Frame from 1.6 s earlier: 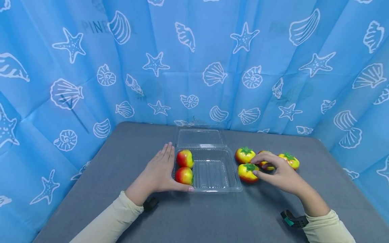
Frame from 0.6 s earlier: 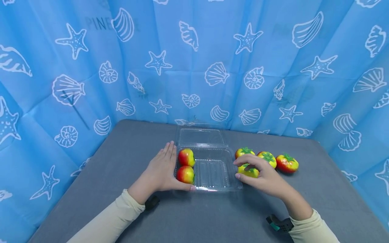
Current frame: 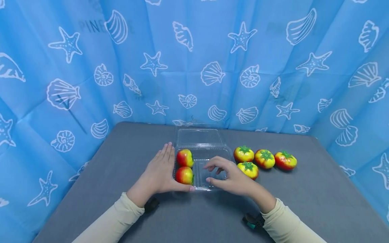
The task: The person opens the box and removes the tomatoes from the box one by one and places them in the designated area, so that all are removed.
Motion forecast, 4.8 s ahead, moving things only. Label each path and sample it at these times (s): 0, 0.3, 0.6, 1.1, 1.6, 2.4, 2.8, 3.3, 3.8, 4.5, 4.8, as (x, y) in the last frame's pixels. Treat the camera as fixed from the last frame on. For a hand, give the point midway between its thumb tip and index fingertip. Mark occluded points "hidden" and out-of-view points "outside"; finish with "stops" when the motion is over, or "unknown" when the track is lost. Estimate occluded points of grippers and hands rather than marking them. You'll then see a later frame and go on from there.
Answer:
red and yellow tomato: (184, 175) (184, 175) (184, 175) (185, 176) (190, 177) (200, 178) (200, 178) (200, 178) (199, 177) (202, 173) (205, 171)
right hand: (209, 175) (201, 173) (201, 174) (197, 179) (201, 178) (203, 175) (204, 175) (204, 176) (204, 174) (207, 170) (211, 168)

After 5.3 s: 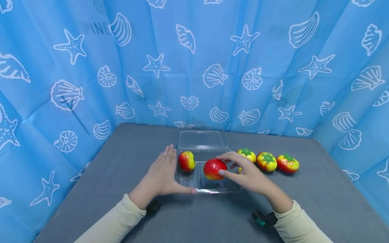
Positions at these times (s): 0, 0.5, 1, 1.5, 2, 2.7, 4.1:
red and yellow tomato: (215, 169) (232, 168) (249, 166) (261, 164) (263, 163) (264, 163) (264, 160)
right hand: (221, 166) (239, 165) (258, 163) (267, 161) stops

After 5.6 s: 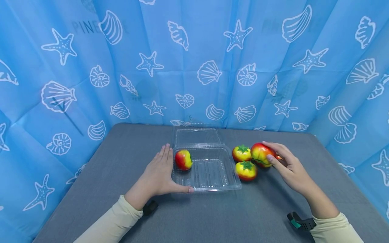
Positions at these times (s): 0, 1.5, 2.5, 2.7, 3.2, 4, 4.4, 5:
red and yellow tomato: (263, 155) (263, 154) (264, 156) (266, 156) (268, 166) (270, 171) (272, 173) (271, 175)
right hand: (269, 150) (267, 152) (272, 153) (274, 154) (276, 161) (278, 166) (280, 167) (278, 169)

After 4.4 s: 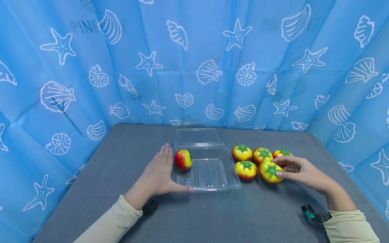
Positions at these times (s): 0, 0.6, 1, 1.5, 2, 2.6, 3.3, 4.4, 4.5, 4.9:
right hand: (279, 166) (278, 169) (278, 168) (280, 167) (282, 163) (272, 156) (224, 156) (192, 157) stops

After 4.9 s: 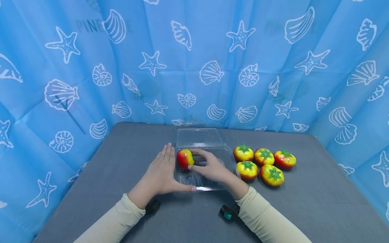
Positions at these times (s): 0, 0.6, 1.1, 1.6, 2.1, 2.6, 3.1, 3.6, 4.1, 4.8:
red and yellow tomato: (185, 159) (185, 162) (185, 163) (185, 163) (186, 163) (186, 162) (187, 162) (191, 158) (205, 152) (242, 151)
right hand: (192, 158) (193, 162) (193, 163) (192, 162) (192, 162) (192, 161) (193, 160) (197, 156) (211, 153) (250, 151)

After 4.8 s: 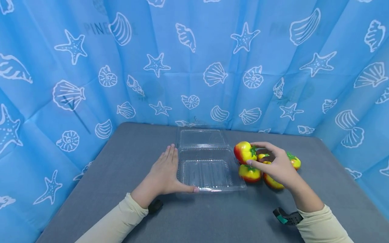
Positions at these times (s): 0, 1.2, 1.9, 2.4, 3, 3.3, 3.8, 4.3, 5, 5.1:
red and yellow tomato: (245, 153) (306, 161) (305, 167) (305, 170) (301, 175) (300, 178) stops
right hand: (253, 153) (314, 161) (312, 165) (311, 168) (308, 173) stops

